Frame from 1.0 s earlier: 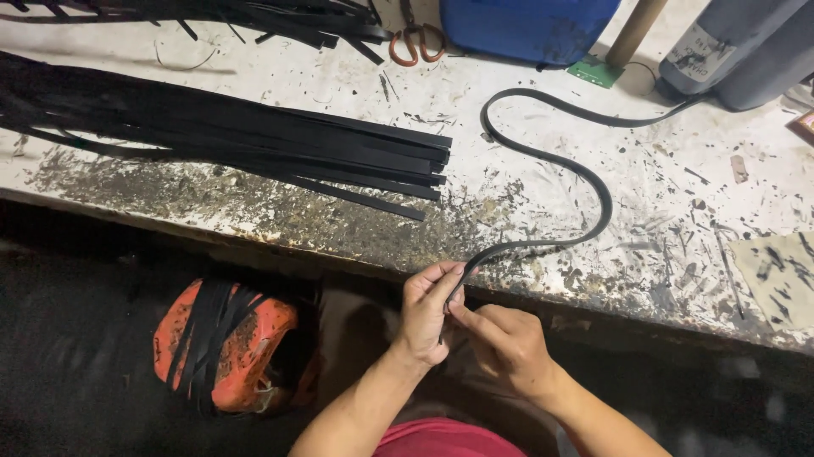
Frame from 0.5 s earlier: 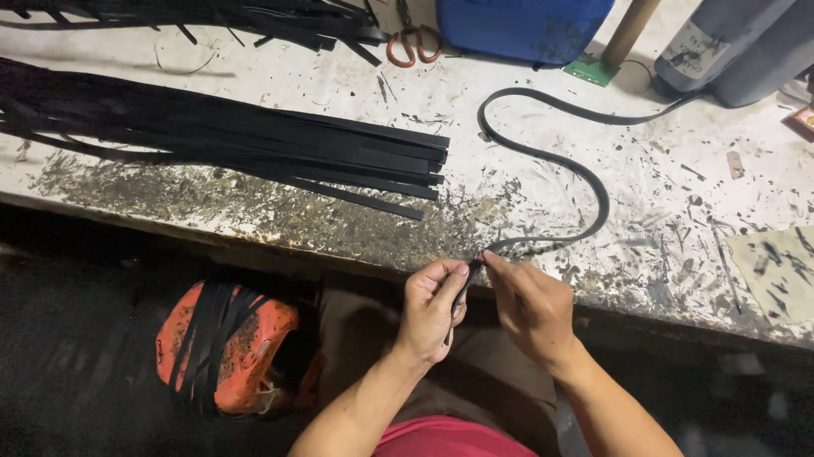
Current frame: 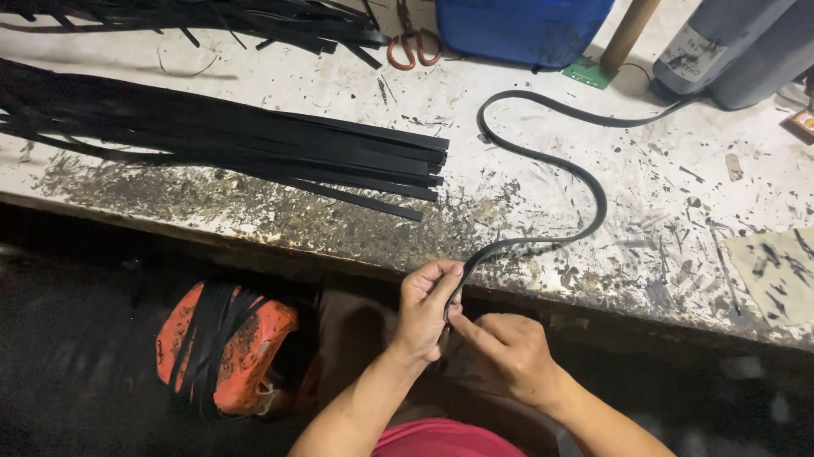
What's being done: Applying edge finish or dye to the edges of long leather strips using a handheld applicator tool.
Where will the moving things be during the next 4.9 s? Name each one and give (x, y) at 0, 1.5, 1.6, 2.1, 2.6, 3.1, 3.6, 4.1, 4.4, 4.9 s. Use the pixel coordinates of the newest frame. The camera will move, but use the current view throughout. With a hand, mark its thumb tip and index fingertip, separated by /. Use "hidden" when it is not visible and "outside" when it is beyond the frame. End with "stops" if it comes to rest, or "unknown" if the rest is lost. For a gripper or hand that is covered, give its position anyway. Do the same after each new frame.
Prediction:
dark red applicator tool: (478, 330) (491, 305) (483, 319) (479, 319) (491, 298) (509, 286) (498, 292) (490, 285) (478, 308) (471, 328)
left hand: (462, 270)/(467, 276) (471, 260)/(477, 264) (470, 260)/(475, 264) (466, 259)/(468, 261) (471, 254)/(476, 258) (467, 243)/(471, 246) (471, 243)/(472, 249) (472, 247)/(472, 252) (473, 243)/(475, 249) (465, 243)/(471, 248)
right hand: (466, 336)/(456, 308) (483, 300)/(465, 289) (486, 316)/(461, 302) (479, 313)/(461, 299) (484, 290)/(465, 277) (495, 283)/(478, 266) (488, 287)/(469, 272) (485, 278)/(469, 266) (473, 301)/(454, 290) (470, 319)/(446, 310)

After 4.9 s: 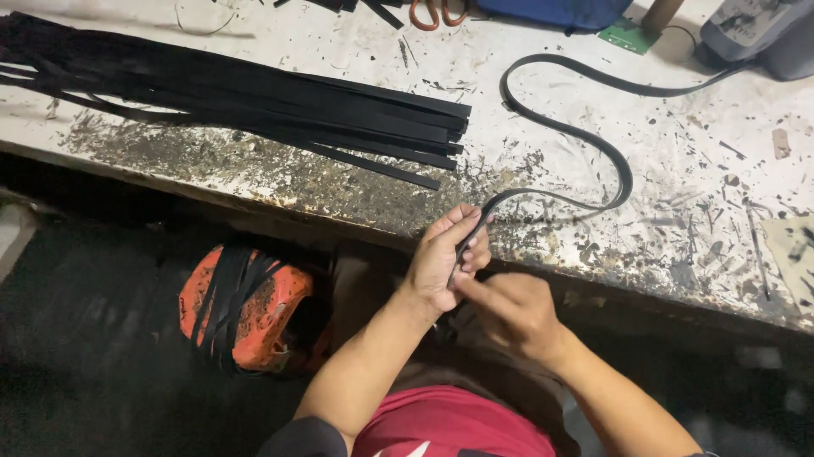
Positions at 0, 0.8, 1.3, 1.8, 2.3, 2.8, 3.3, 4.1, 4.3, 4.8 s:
dark red applicator tool: (481, 297) (534, 239) (519, 258) (509, 263) (506, 262) (486, 308) (539, 273) (602, 253) (638, 225) (652, 198)
left hand: (480, 212)/(485, 217) (493, 229)/(496, 235) (481, 232)/(483, 253) (479, 233)/(482, 253) (480, 231)/(482, 251) (478, 234)/(478, 252) (479, 236)/(477, 258) (438, 236)/(437, 253) (429, 231)/(421, 239) (434, 238)/(433, 236)
right hand: (481, 289)/(457, 279) (516, 220)/(505, 211) (505, 262)/(491, 244) (501, 272)/(483, 255) (501, 270)/(481, 250) (492, 298)/(459, 281) (515, 259)/(501, 243) (583, 249)/(572, 225) (629, 214)/(625, 191) (553, 228)/(553, 202)

